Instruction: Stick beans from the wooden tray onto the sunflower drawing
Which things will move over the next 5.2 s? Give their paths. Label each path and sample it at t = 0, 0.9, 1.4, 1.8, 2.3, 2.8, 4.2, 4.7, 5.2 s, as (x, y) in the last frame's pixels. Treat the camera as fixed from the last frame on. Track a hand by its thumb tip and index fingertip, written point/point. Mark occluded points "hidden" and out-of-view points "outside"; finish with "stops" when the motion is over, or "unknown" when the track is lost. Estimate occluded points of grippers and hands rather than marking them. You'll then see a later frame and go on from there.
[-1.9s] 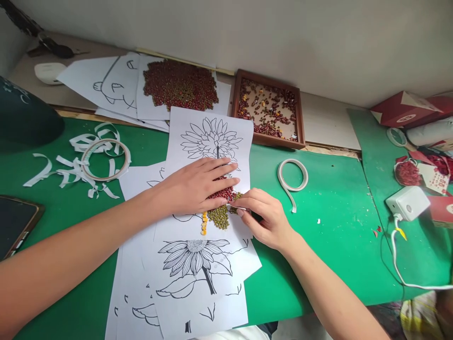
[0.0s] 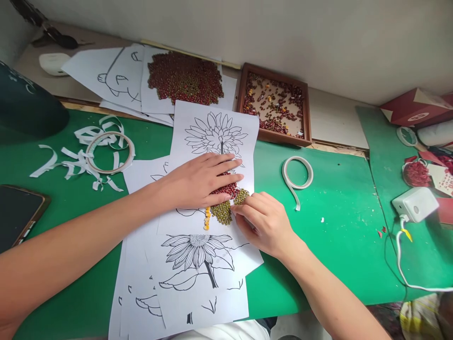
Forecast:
small strip of white tape: (231, 205) (234, 205) (235, 206) (235, 206) (240, 205) (250, 202) (263, 189) (270, 178) (265, 187)
left hand: (230, 194)/(243, 178) (223, 203)/(231, 207) (223, 204)/(230, 206) (226, 206)/(230, 207) (225, 206)/(232, 206) (226, 209)/(233, 211) (228, 221)/(240, 212) (233, 225)/(250, 213) (237, 224)/(253, 208)
right hand: (240, 208)/(234, 212) (240, 209)/(236, 215) (243, 208)/(237, 213) (243, 209)/(236, 213) (244, 205)/(241, 209) (250, 201)/(251, 205) (265, 190)/(266, 191) (275, 182)/(274, 183) (270, 188)/(269, 191)

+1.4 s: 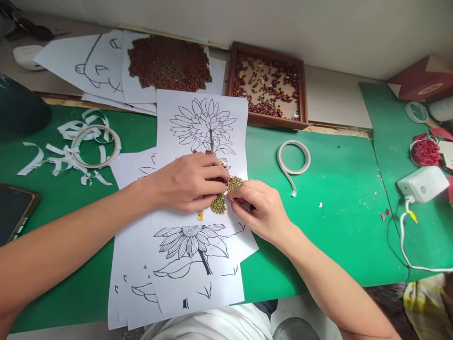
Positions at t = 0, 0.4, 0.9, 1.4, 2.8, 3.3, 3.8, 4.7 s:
small strip of white tape: (226, 194) (226, 194) (231, 193) (241, 189) (253, 174) (261, 163) (257, 173) (252, 185)
left hand: (214, 193)/(222, 195) (217, 195)/(221, 195) (217, 195)/(224, 194) (217, 198)/(225, 199) (220, 210)/(232, 200) (225, 213)/(242, 200) (228, 212)/(245, 195) (221, 196)/(235, 192)
right hand: (235, 196)/(229, 201) (235, 197)/(228, 201) (236, 193)/(232, 196) (241, 188)/(242, 192) (255, 175)/(257, 177) (266, 167)/(266, 168) (261, 174)/(260, 176) (258, 185)/(253, 188)

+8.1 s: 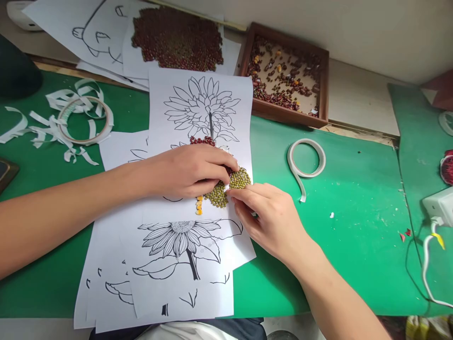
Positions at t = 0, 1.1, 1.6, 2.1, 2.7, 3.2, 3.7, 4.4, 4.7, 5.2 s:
left hand: (216, 178)/(228, 190) (217, 178)/(229, 191) (216, 179)/(230, 190) (217, 179)/(229, 189) (218, 180)/(227, 191) (216, 178)/(234, 180) (216, 178)/(235, 180) (217, 179)/(238, 185) (217, 182)/(233, 190) (218, 162)/(225, 166)
right hand: (237, 197)/(227, 196) (237, 197)/(228, 198) (239, 201)/(230, 203) (238, 201)/(226, 195) (237, 203)/(226, 198) (242, 195)/(229, 190) (238, 193)/(226, 184) (246, 188)/(234, 182) (249, 184)/(238, 181) (249, 180)/(241, 180)

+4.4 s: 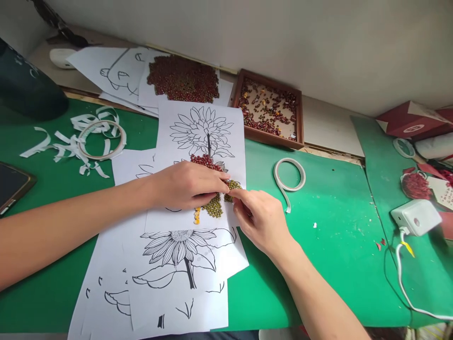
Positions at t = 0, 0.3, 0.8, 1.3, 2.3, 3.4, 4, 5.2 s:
left hand: (214, 192)/(231, 197) (214, 194)/(227, 201) (215, 176)/(221, 180) (216, 177)/(221, 182) (214, 168)/(222, 171) (222, 206)/(241, 182) (221, 205)/(240, 189) (217, 201)/(219, 198)
right hand: (239, 200)/(228, 195) (241, 196)/(232, 193) (241, 193)/(234, 192) (240, 193)/(233, 194) (239, 196)/(231, 183) (244, 189)/(244, 164) (293, 119)/(339, 79) unknown

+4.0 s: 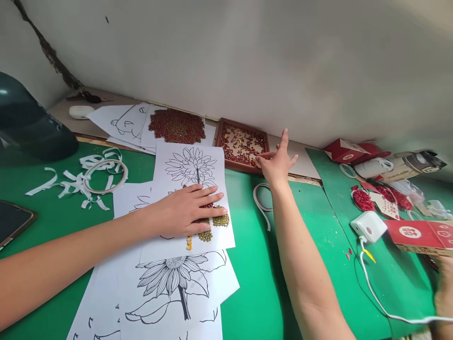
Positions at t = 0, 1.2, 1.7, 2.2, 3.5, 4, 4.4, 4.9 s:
small red bean: hidden hidden hidden (271, 137) (232, 203) (257, 174) (274, 156) hidden
left hand: (211, 227)/(227, 212) (207, 223)/(209, 221) (207, 222)/(211, 221) (208, 237)/(209, 227) (208, 242)/(222, 227) (208, 241)/(226, 223) (208, 237)/(226, 223) (209, 237)/(227, 219)

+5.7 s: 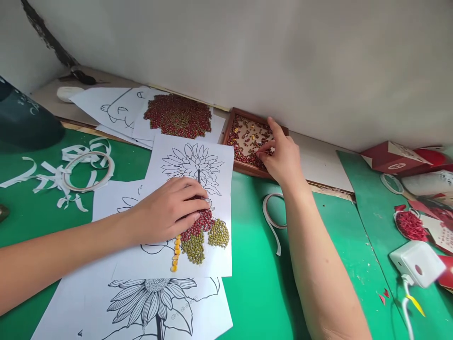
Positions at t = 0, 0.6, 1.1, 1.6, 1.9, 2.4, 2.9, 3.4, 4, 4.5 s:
small red bean: (258, 155) (240, 171) (209, 199) (220, 189) (207, 202) hidden hidden hidden hidden hidden
left hand: (196, 211)/(210, 211) (195, 204)/(208, 193) (196, 204)/(205, 200) (196, 204)/(206, 198) (198, 206)/(202, 202) (198, 206)/(202, 201) (199, 215)/(214, 210) (199, 227)/(218, 225) (199, 230)/(216, 228) (199, 229)/(215, 230)
right hand: (259, 151)/(266, 119) (241, 167)/(247, 110) (214, 197)/(195, 150) (223, 186)/(209, 144) (212, 201)/(193, 165) (215, 198)/(200, 167) (225, 189)/(205, 168) (225, 187)/(203, 172) (260, 160)/(259, 137) (266, 154)/(264, 136)

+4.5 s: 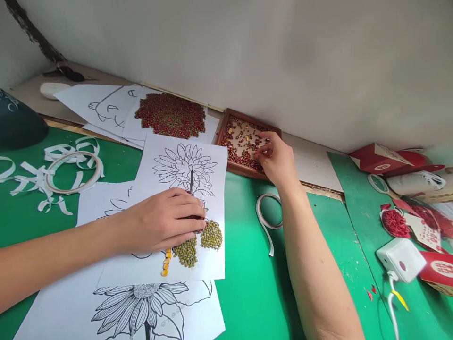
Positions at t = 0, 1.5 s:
left hand: (191, 231)/(208, 231) (191, 208)/(200, 204)
right hand: (259, 155)/(258, 137) (268, 141)/(273, 122)

